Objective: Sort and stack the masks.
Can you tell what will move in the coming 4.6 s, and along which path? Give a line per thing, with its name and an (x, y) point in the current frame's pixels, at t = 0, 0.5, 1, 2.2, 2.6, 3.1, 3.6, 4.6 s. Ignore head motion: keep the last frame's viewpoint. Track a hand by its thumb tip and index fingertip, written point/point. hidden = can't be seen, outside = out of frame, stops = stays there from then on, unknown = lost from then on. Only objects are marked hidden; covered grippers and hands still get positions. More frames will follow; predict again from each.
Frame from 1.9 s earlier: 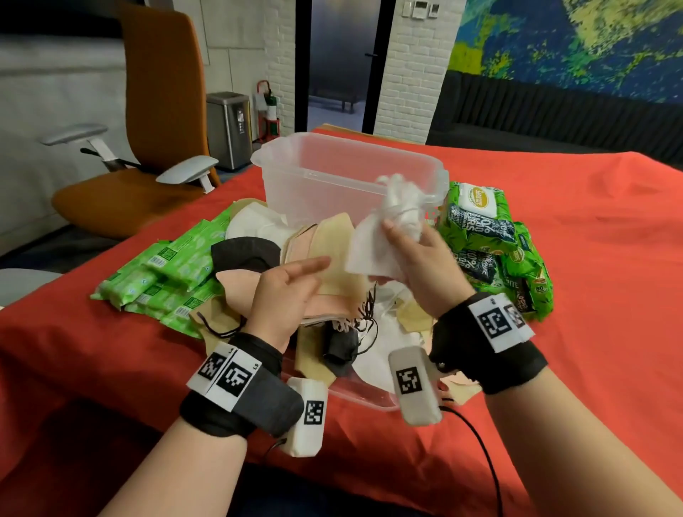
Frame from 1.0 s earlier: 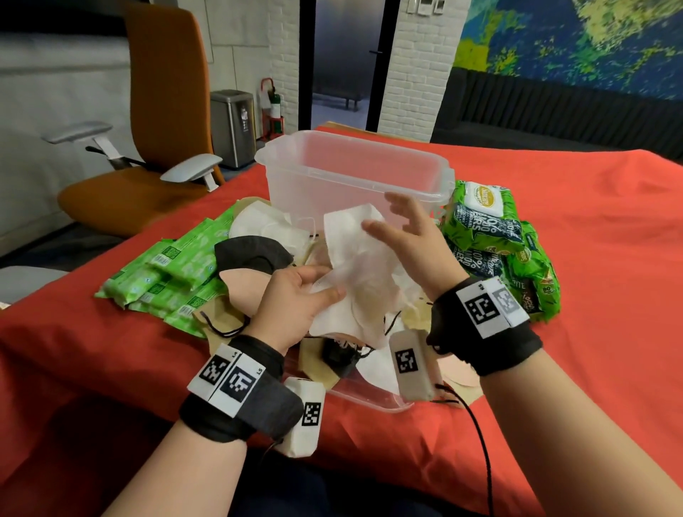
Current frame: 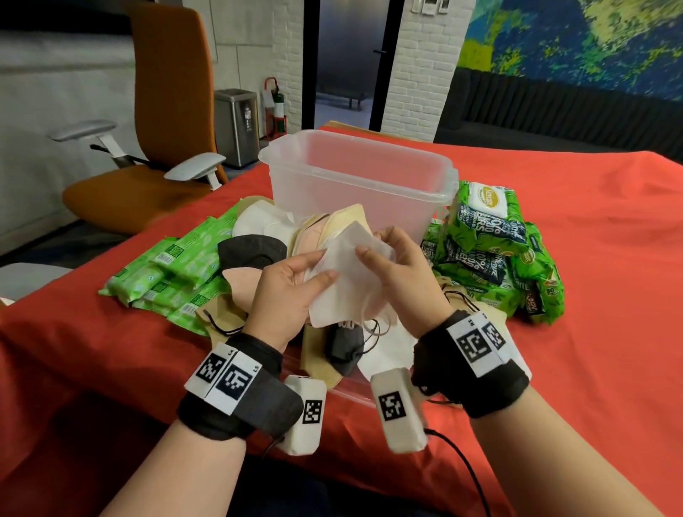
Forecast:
stack of face masks: (333, 267) (336, 266) (336, 279) (337, 290) (321, 293) (314, 276) (342, 292) (341, 282)
white face mask: (347, 275) (351, 282) (349, 287) (356, 283) (375, 256) (337, 300) (342, 292) (344, 276)
left hand: (335, 268)/(335, 246) (335, 270)/(337, 246) (338, 282)/(342, 239) (336, 274)/(338, 251) (323, 262)/(332, 249) (271, 224)/(328, 247) (349, 293)/(338, 227) (325, 283)/(342, 259)
right hand: (357, 247)/(371, 249) (349, 260)/(360, 260) (338, 268)/(362, 251) (356, 256)/(370, 224) (380, 239)/(399, 243) (341, 291)/(347, 260) (337, 275)/(358, 237) (350, 301)/(351, 258)

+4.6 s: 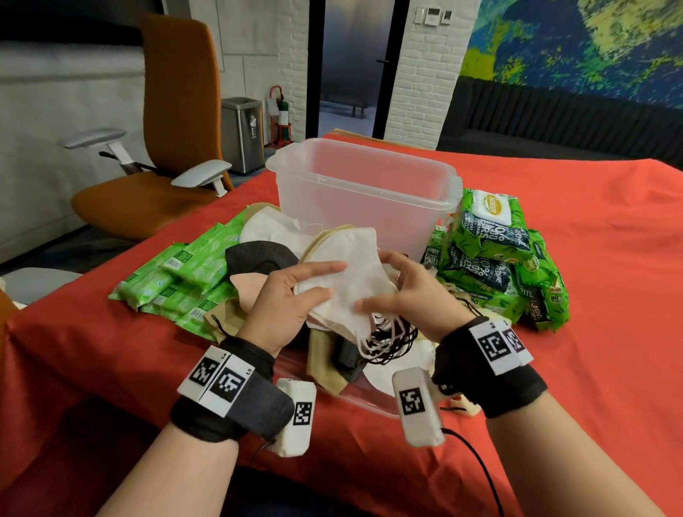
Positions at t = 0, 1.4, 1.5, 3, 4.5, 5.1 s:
stack of face masks: (347, 288) (341, 296) (342, 296) (348, 305) (348, 324) (336, 294)
white face mask: hidden hidden hidden (349, 278) (353, 314) (391, 259)
pink face mask: hidden (465, 352) (467, 351) (390, 317) hidden (364, 308)
beige face mask: hidden hidden hidden (353, 229) (348, 253) (333, 257)
left hand: (331, 289)/(349, 265) (327, 286)/(337, 270) (331, 287)/(341, 271) (343, 273)/(358, 274) (323, 291)/(348, 269) (323, 277)/(329, 260)
right hand: (355, 307)/(357, 264) (462, 364)/(483, 316) (463, 366)/(494, 319) (353, 283)/(361, 245) (356, 305)/(343, 296) (385, 258)/(388, 229)

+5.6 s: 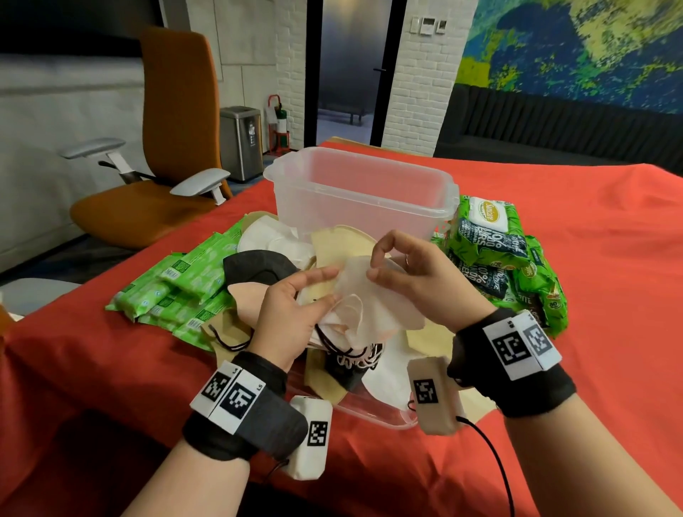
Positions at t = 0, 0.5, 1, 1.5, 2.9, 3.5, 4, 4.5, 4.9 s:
stack of face masks: (339, 309) (331, 296) (349, 311) (353, 321) (323, 306) (320, 308) (311, 291) (336, 286) (328, 301)
white face mask: (374, 298) (379, 264) (367, 290) (363, 285) (307, 320) (313, 316) (311, 286) (344, 271) (329, 266)
pink face mask: (365, 315) (368, 312) (361, 323) (353, 334) (337, 288) (326, 284) (404, 241) (365, 335) (363, 315)
beige face mask: (339, 254) (331, 259) hidden hidden (439, 227) (358, 288) (446, 224) (419, 331) (417, 336)
left hand: (342, 294)/(340, 269) (295, 258)/(332, 262) (346, 282)/(355, 272) (343, 286)/(347, 286) (319, 287)/(318, 266) (309, 283)/(318, 263) (288, 279)/(308, 264) (364, 307)/(351, 285) (333, 285)/(329, 285)
right hand: (363, 271)/(372, 263) (386, 256)/(395, 260) (360, 262)/(367, 202) (363, 263)/(382, 255) (456, 204)/(455, 207) (339, 327)/(338, 302) (431, 235)/(433, 247) (371, 308)/(378, 302) (382, 304)/(423, 312)

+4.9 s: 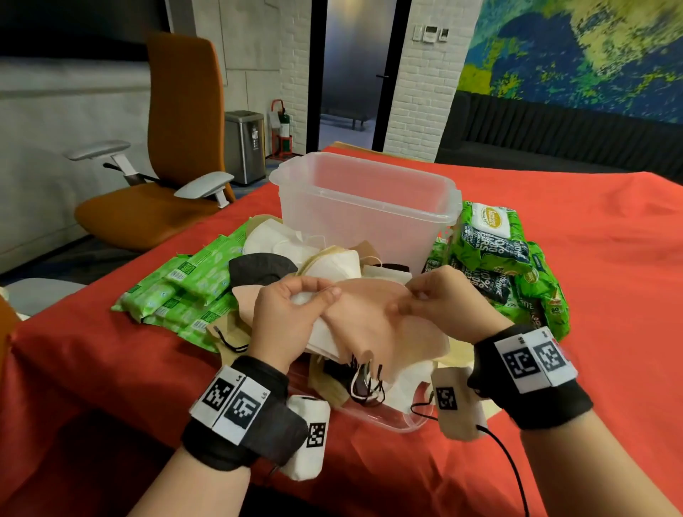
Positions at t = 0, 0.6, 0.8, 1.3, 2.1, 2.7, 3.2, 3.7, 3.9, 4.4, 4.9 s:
stack of face masks: (333, 304) (339, 314) (336, 307) (344, 304) (348, 303) (350, 305) (348, 307) (327, 293) (331, 293) (316, 285) (329, 291)
pink face mask: (368, 318) (349, 301) (343, 290) hidden hidden hidden hidden hidden hidden hidden hidden
beige face mask: (422, 339) (414, 303) (414, 275) (353, 307) (359, 317) (360, 310) (351, 305) (329, 289) (333, 289) (318, 279) (331, 286)
left hand: (338, 287)/(335, 288) (329, 295)/(326, 271) (320, 284)/(328, 265) (346, 290)/(346, 274) (349, 291)/(346, 279) (338, 282)/(343, 273) (349, 293)/(353, 274) (309, 274)/(304, 250) (315, 275)/(304, 242) (301, 268)/(306, 262) (326, 281)/(328, 261)
right hand: (386, 307)/(428, 316) (408, 280)/(401, 286) (421, 263)/(414, 237) (358, 285)/(353, 232) (356, 285)/(359, 281) (366, 277)/(385, 279) (356, 267)/(370, 251) (380, 314)/(370, 297) (370, 288)/(366, 298) (385, 301)/(394, 315) (350, 324)/(367, 313)

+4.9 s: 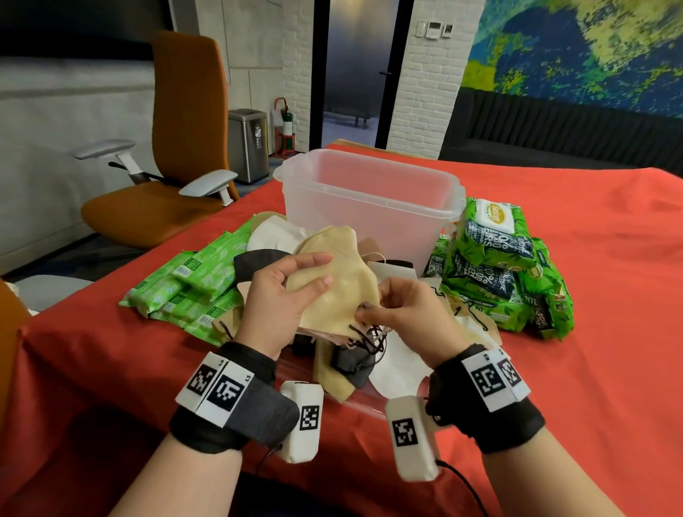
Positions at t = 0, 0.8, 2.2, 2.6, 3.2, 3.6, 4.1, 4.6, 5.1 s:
stack of face masks: (333, 286) (366, 285) (361, 302) (361, 304) (335, 302) (354, 318) (357, 321) (353, 309) (347, 313)
beige face mask: (335, 281) (366, 281) (363, 300) (363, 300) hidden hidden hidden hidden hidden
tan face mask: hidden hidden (444, 329) (419, 245) (330, 278) (334, 289) (342, 288) (339, 278) (331, 274)
white face mask: hidden hidden hidden (464, 263) (402, 290) (380, 300) (377, 315) (369, 318) (361, 318)
left hand: (330, 276)/(332, 256) (295, 258)/(293, 251) (358, 306)/(363, 286) (358, 280)/(361, 278) (330, 278)/(329, 274) (365, 322)/(363, 293) (370, 286)/(367, 308) (350, 297)/(346, 249) (361, 318)/(349, 291)
right hand: (353, 319)/(370, 307) (385, 272)/(388, 253) (458, 354)/(475, 345) (445, 251)/(443, 242) (402, 275)/(396, 276) (369, 289)/(369, 288) (369, 278)/(387, 301) (388, 287)/(406, 290) (396, 309)/(421, 294)

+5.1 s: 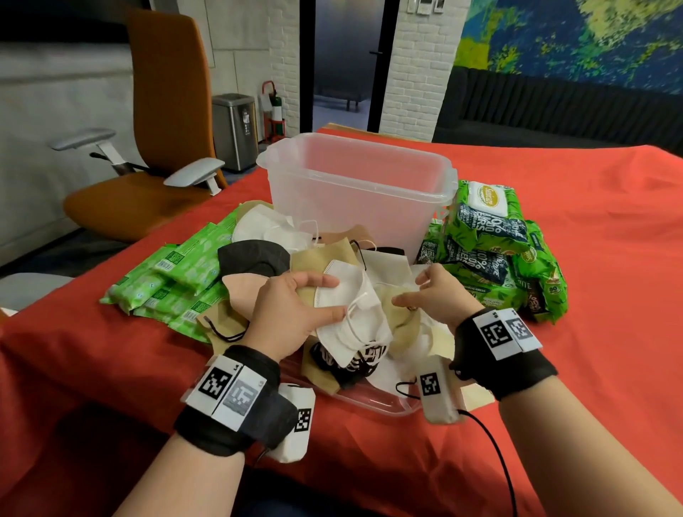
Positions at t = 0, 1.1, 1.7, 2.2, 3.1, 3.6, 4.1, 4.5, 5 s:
stack of face masks: (336, 304) (331, 302) (332, 299) (336, 299) (339, 308) (326, 297) (333, 326) (336, 323) (335, 288)
tan face mask: (403, 314) (423, 257) (408, 321) (353, 315) (355, 321) (378, 285) (360, 301) (357, 307) (340, 266)
left hand: (351, 309)/(338, 282) (329, 302)/(330, 277) (322, 295)/(335, 269) (345, 308)/(347, 273) (350, 310)/(344, 249) (328, 293)/(314, 233) (337, 310)/(344, 260) (330, 301)/(345, 278) (312, 239)/(338, 250)
right hand: (387, 298)/(414, 282) (430, 236)/(436, 240) (402, 284)/(392, 281) (355, 263)/(347, 268) (342, 299)/(361, 269) (371, 269)/(362, 233) (339, 290)/(354, 260) (355, 278)/(371, 270) (344, 274)/(352, 271)

